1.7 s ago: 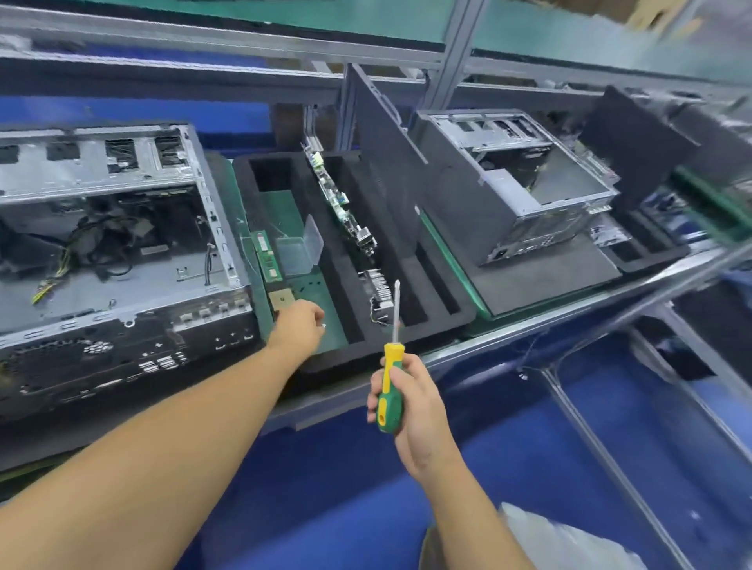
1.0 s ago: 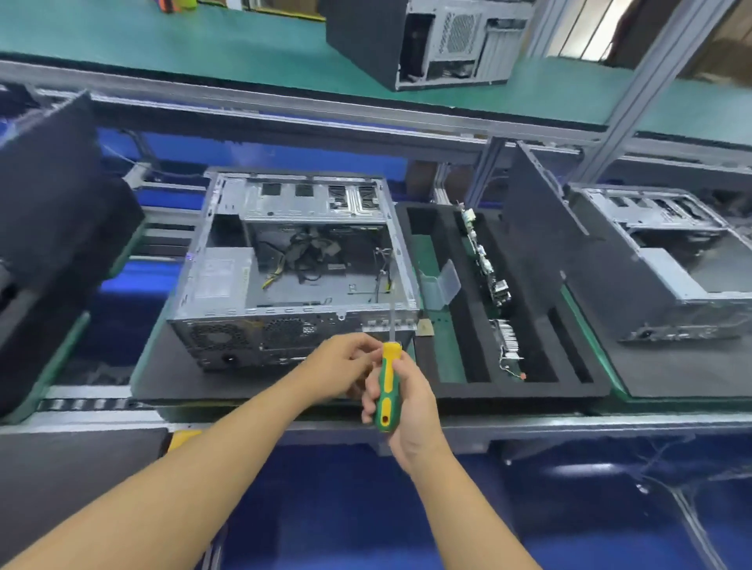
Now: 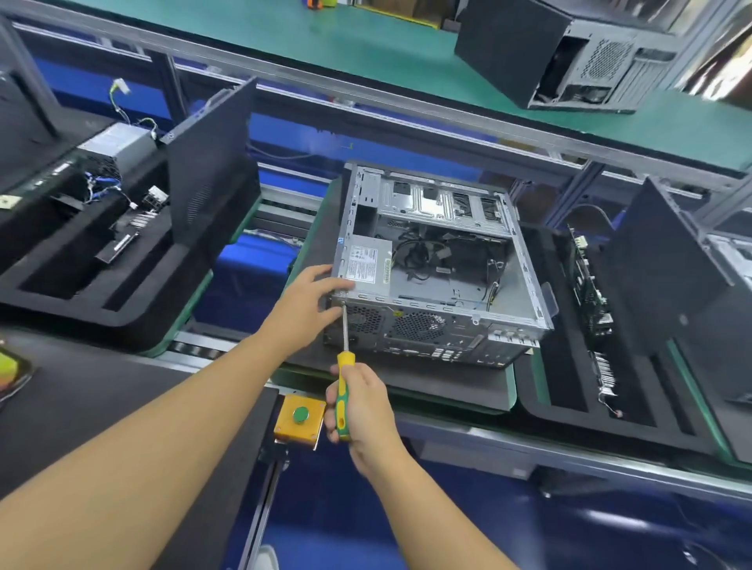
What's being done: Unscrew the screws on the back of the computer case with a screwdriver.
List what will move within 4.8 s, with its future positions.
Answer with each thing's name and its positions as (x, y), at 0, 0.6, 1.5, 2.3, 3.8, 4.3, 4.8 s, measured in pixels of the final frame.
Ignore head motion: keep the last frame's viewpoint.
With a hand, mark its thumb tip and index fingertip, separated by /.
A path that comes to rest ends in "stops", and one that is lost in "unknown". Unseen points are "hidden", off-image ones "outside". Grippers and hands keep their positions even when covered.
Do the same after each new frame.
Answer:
left hand: (338, 311)/(351, 285) (338, 308)/(351, 284) (364, 347)/(342, 367) (343, 339)/(346, 353) (355, 356)/(343, 364) (355, 357)/(349, 357) (361, 353)/(351, 365)
right hand: (340, 372)/(326, 373) (342, 366)/(323, 370) (324, 362)/(342, 362) (317, 387)/(322, 380) (307, 385)/(304, 389) stops

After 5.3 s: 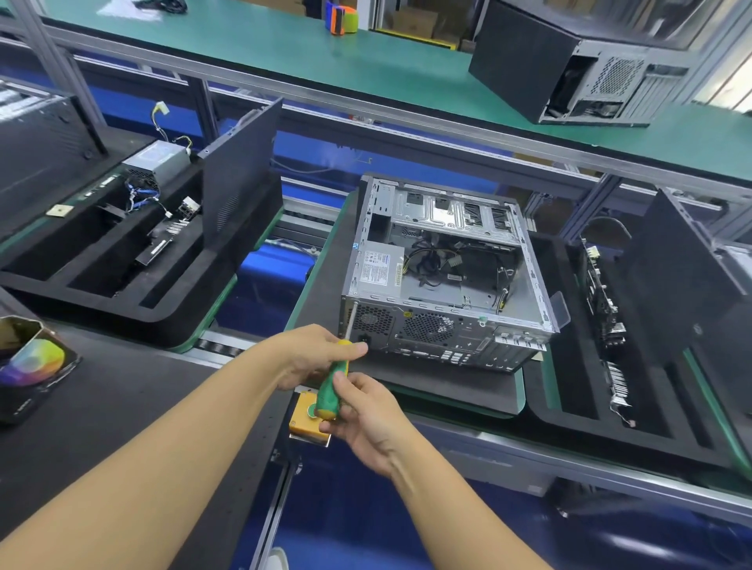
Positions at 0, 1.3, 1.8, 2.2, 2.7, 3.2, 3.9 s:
green and yellow screwdriver: (341, 361) (351, 362) (355, 377) (471, 369) (690, 376) (691, 343) (518, 237)
left hand: (368, 349)/(356, 365) (361, 298)/(352, 307) (361, 311)/(365, 319) (434, 323)/(437, 343) (597, 395)/(601, 398) (590, 371)/(585, 371) (488, 254)/(486, 261)
right hand: (329, 373)/(325, 383) (317, 382)/(331, 383) (337, 398)/(336, 401) (457, 372)/(442, 382) (656, 380)/(652, 373) (668, 353)/(665, 351) (505, 245)/(505, 248)

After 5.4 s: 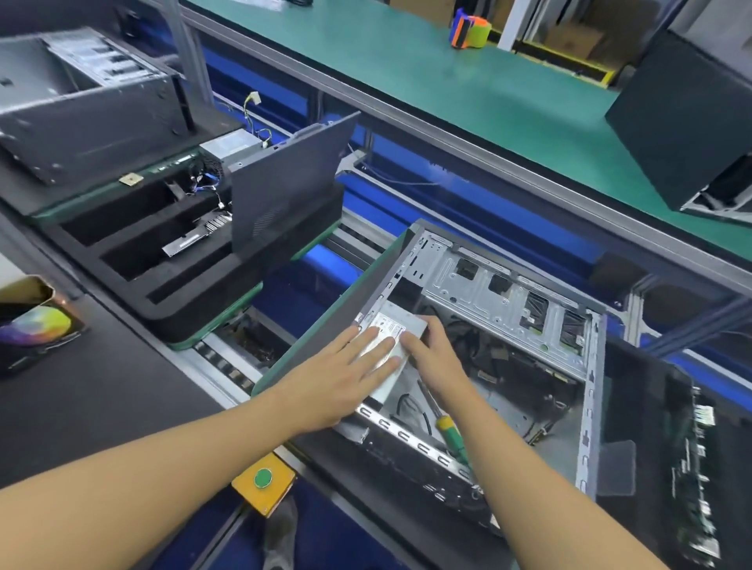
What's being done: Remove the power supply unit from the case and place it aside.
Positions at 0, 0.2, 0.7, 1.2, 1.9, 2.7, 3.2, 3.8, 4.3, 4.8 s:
grey power supply unit: (392, 343) (388, 345) (380, 348) (378, 337) (425, 357) (437, 366) (569, 343) (586, 399) (692, 384) outside
left hand: (349, 387)/(395, 346) (357, 424)/(392, 347) (368, 316)/(363, 290) (357, 307)/(380, 302) (420, 361)/(410, 343) (417, 311)/(436, 326) (457, 282)/(459, 316) (526, 288)/(507, 245) (693, 260)/(707, 269) outside
right hand: (401, 331)/(404, 319) (391, 340)/(398, 311) (363, 400)/(384, 302) (364, 384)/(383, 286) (409, 404)/(439, 315) (457, 330)/(491, 342) (637, 316)/(598, 330) (682, 391)/(681, 291) (736, 395)/outside outside

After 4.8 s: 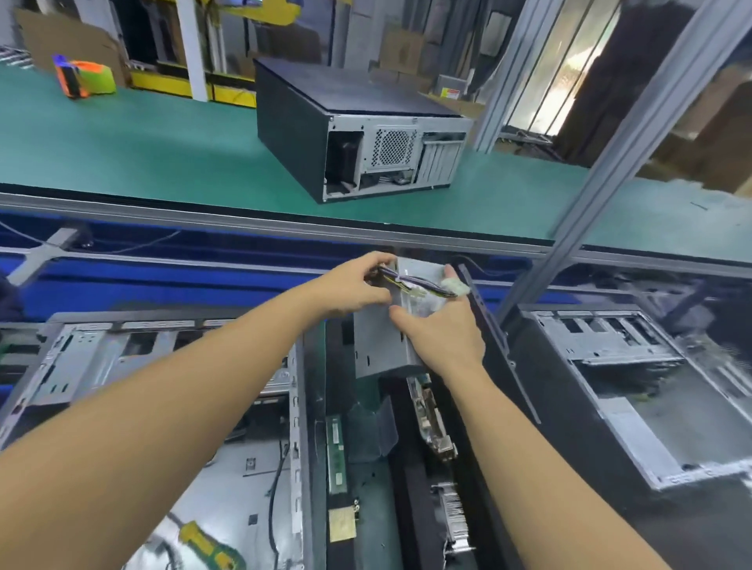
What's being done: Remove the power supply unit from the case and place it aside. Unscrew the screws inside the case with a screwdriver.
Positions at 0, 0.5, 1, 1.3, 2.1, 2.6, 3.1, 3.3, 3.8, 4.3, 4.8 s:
green and yellow screwdriver: (192, 535) (192, 535) (192, 535) (192, 535) (192, 535) (192, 535) (194, 536) (194, 506) (204, 493) outside outside
grey power supply unit: (397, 322) (372, 335) (364, 341) (367, 346) (372, 356) stops
left hand: (391, 299)/(397, 261) (377, 298)/(372, 303) (353, 322)/(352, 323) (354, 320)/(352, 329) (312, 310)/(324, 322) (149, 458)/(159, 462) (121, 524)/(132, 529) (136, 554)/(137, 565) outside outside outside/(173, 554)
right hand: (390, 304)/(446, 261) (363, 320)/(401, 295) (342, 347)/(369, 334) (347, 348)/(373, 339) (342, 395)/(334, 388) (224, 453)/(210, 455) (217, 544)/(232, 526) (193, 523)/(216, 508) (202, 501)/(199, 506) outside outside

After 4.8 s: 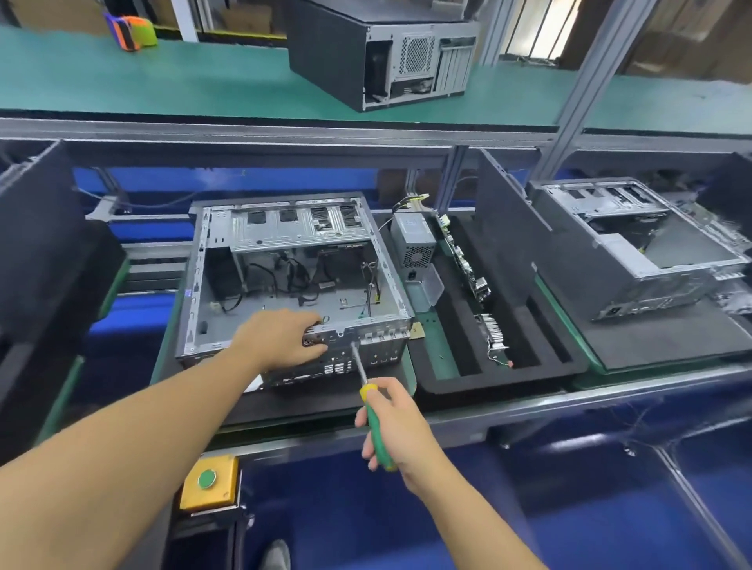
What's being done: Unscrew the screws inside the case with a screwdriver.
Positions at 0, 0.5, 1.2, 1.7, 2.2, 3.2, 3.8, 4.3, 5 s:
green and yellow screwdriver: (370, 397) (333, 394) (335, 391) (329, 397) (324, 396) (334, 393) (339, 388) (332, 392) (335, 393)
right hand: (366, 390)/(359, 387) (329, 383)/(321, 361) (331, 389)/(313, 388) (320, 396)/(322, 415) (327, 406)/(307, 420) (320, 407)/(335, 412) (329, 408)/(351, 410) (316, 416)/(326, 415) (328, 393)/(332, 409)

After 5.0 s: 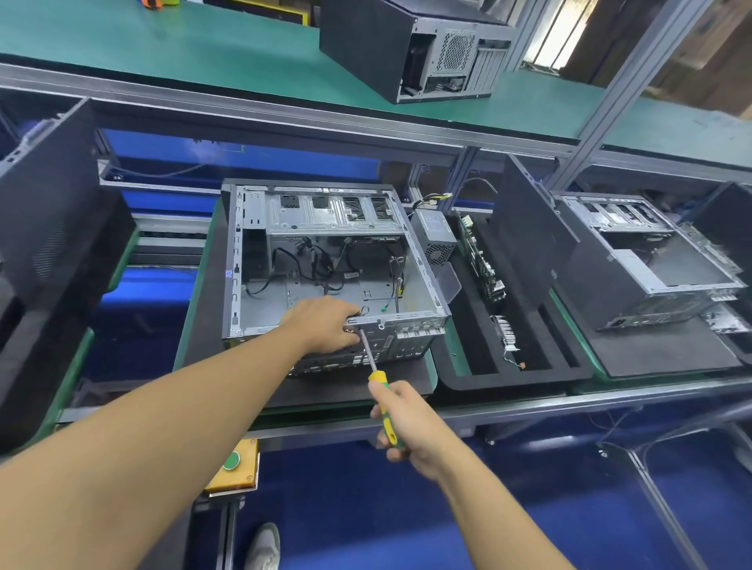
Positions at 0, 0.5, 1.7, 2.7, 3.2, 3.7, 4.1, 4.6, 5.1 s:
green and yellow screwdriver: (380, 384) (382, 384) (382, 384) (382, 389) (383, 389) (477, 338) (542, 334) (549, 346) (539, 305)
left hand: (359, 336)/(356, 320) (359, 336)/(354, 322) (359, 336)/(355, 323) (355, 334)/(368, 330) (358, 337)/(361, 332) (432, 289)/(438, 283) (501, 327)/(501, 331) (456, 339)/(461, 343) (512, 293)/(514, 296)
right hand: (374, 385)/(375, 400) (365, 397)/(378, 401) (365, 405)/(384, 400) (368, 397)/(379, 399) (375, 398)/(378, 403) (467, 349)/(473, 354) (534, 341)/(532, 343) (545, 355)/(543, 358) (532, 311)/(528, 310)

